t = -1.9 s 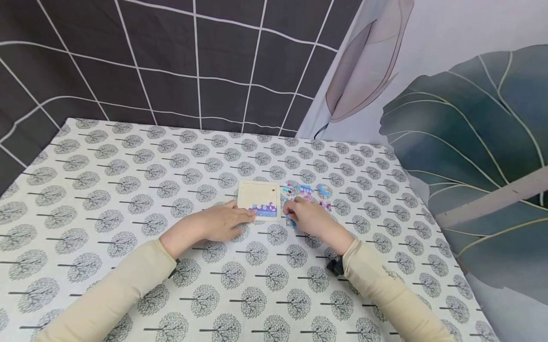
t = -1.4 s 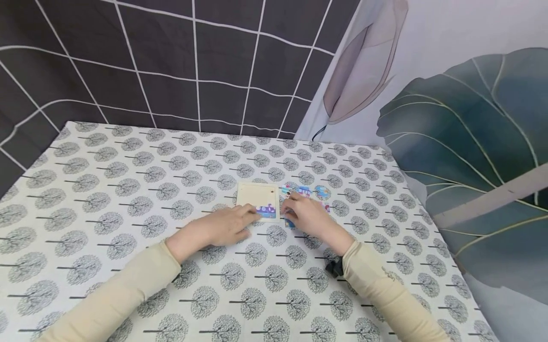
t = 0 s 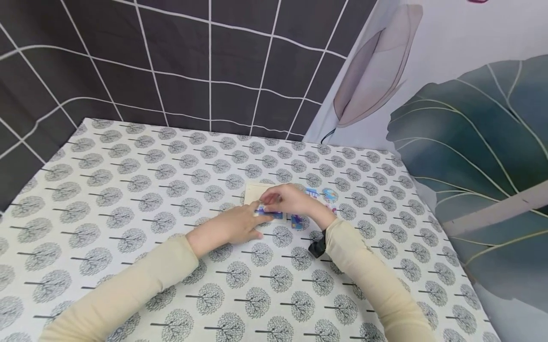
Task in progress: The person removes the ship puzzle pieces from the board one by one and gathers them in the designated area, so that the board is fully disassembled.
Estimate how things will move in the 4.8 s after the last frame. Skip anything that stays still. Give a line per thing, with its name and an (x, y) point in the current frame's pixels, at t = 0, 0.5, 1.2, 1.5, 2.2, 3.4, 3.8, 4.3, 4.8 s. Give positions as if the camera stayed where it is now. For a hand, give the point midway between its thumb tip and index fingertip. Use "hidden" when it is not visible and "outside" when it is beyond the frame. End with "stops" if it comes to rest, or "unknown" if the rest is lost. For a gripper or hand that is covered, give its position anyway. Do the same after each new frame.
blue and purple puzzle edge piece: (265, 211) (261, 210) (261, 210) (265, 209) (263, 208) (282, 206) (294, 209) (304, 213) (314, 220)
right hand: (265, 206) (265, 211) (266, 211) (265, 211) (267, 208) (287, 207) (296, 210) (312, 215) (321, 219)

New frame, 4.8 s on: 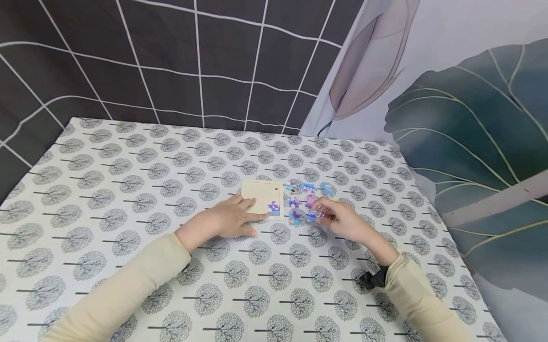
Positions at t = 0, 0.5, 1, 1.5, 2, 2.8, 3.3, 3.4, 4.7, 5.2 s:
right hand: (318, 216) (322, 221) (317, 222) (315, 220) (316, 219) (315, 216) (307, 210) (302, 209) (276, 206) (274, 211)

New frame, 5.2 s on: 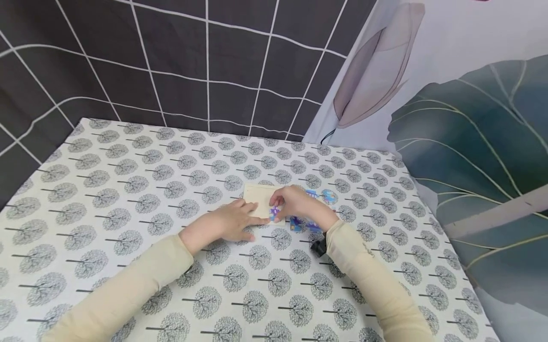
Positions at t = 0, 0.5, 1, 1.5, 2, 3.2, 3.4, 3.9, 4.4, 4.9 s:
purple and light blue puzzle corner piece: (275, 213) (276, 212) (275, 212) (274, 208) (284, 201) (314, 215) (320, 216) (330, 220) (336, 224) (337, 225)
right hand: (276, 215) (276, 217) (276, 217) (274, 208) (284, 201) (315, 216) (320, 217) (329, 219) (338, 223) (338, 226)

